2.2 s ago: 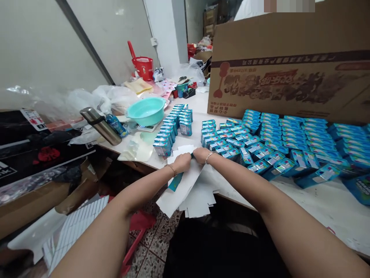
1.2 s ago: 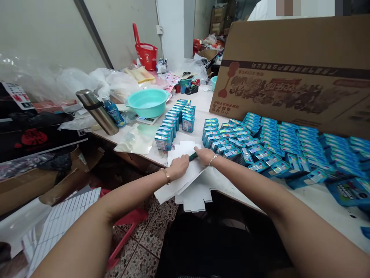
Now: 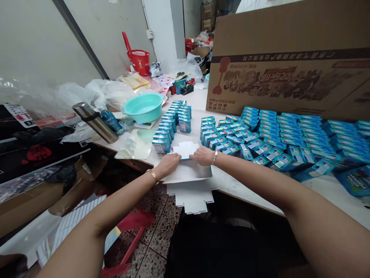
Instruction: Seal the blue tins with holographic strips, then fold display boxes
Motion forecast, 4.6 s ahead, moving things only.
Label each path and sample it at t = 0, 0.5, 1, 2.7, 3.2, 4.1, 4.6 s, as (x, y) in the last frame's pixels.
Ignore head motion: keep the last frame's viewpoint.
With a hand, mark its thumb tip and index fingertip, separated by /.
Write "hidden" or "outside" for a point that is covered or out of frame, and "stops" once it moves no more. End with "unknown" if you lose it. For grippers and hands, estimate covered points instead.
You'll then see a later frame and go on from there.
blue and white display box: (187, 170) (195, 181) (195, 189) (184, 179) (186, 176) stops
left hand: (176, 161)/(179, 158) (188, 169)/(175, 156) (183, 160)/(187, 159) (187, 168)/(187, 161) (186, 169)/(188, 162) (171, 167)/(174, 169) (169, 164)/(171, 164)
right hand: (197, 160)/(194, 159) (209, 185)/(208, 170) (200, 161)/(195, 158) unknown

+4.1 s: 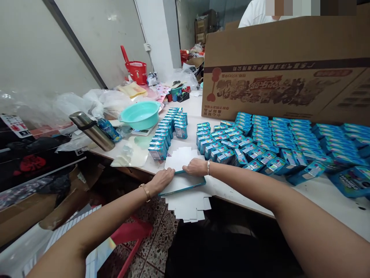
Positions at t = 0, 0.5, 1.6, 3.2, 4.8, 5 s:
blue and white display box: (183, 181) (180, 180) (247, 133) stops
blue and white display box: (187, 198) (187, 198) (185, 182) (189, 191) (177, 183) (178, 180)
left hand: (167, 174)/(171, 176) (165, 171)/(167, 171) (170, 175)/(164, 165) (176, 156)/(178, 156) (181, 173)/(182, 168) (183, 170)/(186, 162)
right hand: (190, 169)/(187, 169) (192, 168)/(186, 167) (201, 176)/(198, 167) unknown

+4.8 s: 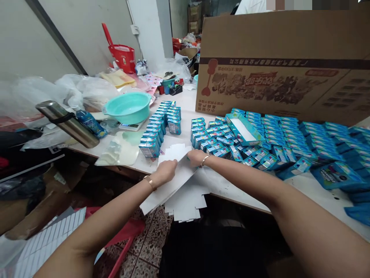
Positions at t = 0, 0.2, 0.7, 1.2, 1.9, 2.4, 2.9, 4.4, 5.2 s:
blue and white display box: (172, 181) (173, 179) (177, 175) (177, 176) (186, 186) (187, 183) (189, 182) (176, 181) (178, 179)
left hand: (176, 170)/(177, 166) (178, 167)/(181, 159) (167, 167)/(170, 170) (170, 167)/(172, 170) (175, 169)/(165, 156) (174, 171)/(170, 157) (173, 160)/(174, 158) (173, 171)/(179, 168) (170, 174)/(167, 173)

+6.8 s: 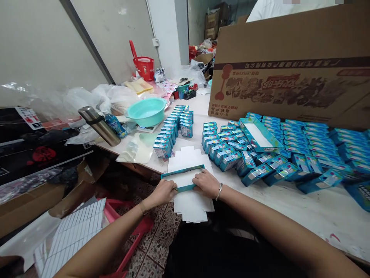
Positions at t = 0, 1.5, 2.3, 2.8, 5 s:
blue and white display box: (184, 179) (299, 143) stops
blue and white display box: (191, 198) (191, 188) (189, 179) (191, 194) (181, 179)
left hand: (176, 191)/(174, 195) (177, 171)/(166, 160) (175, 156)/(177, 146) (180, 157)/(184, 156) (178, 172)/(180, 171)
right hand: (194, 189)/(196, 186) (206, 171)/(209, 162) (205, 157)/(204, 145) (200, 155)/(201, 160) (198, 166)/(196, 165)

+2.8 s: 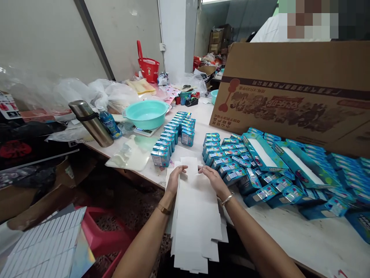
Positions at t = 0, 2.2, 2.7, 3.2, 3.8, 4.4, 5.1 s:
blue and white display box: (193, 216) (179, 195) (185, 194) (195, 192) (194, 200) (199, 203) (201, 208)
left hand: (180, 168)/(184, 167) (175, 184)/(177, 183) (175, 181)/(178, 184) (170, 167)/(163, 155) (180, 184)/(180, 169) (185, 172)/(185, 173) (192, 177)/(195, 170)
right hand: (202, 169)/(202, 174) (197, 179)/(195, 178) unknown

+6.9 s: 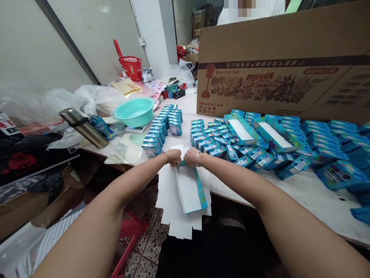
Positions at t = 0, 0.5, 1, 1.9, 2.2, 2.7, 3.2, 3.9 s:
blue and white display box: (190, 187) (190, 185) (193, 179) (184, 178) (183, 180) (186, 178) (183, 181) (183, 183)
left hand: (186, 156)/(183, 157) (187, 168)/(188, 164) (189, 159)/(185, 152) (177, 170)/(179, 170) (185, 177)/(181, 169) (183, 166)/(182, 171) (184, 169)/(185, 175) (186, 173)/(188, 172)

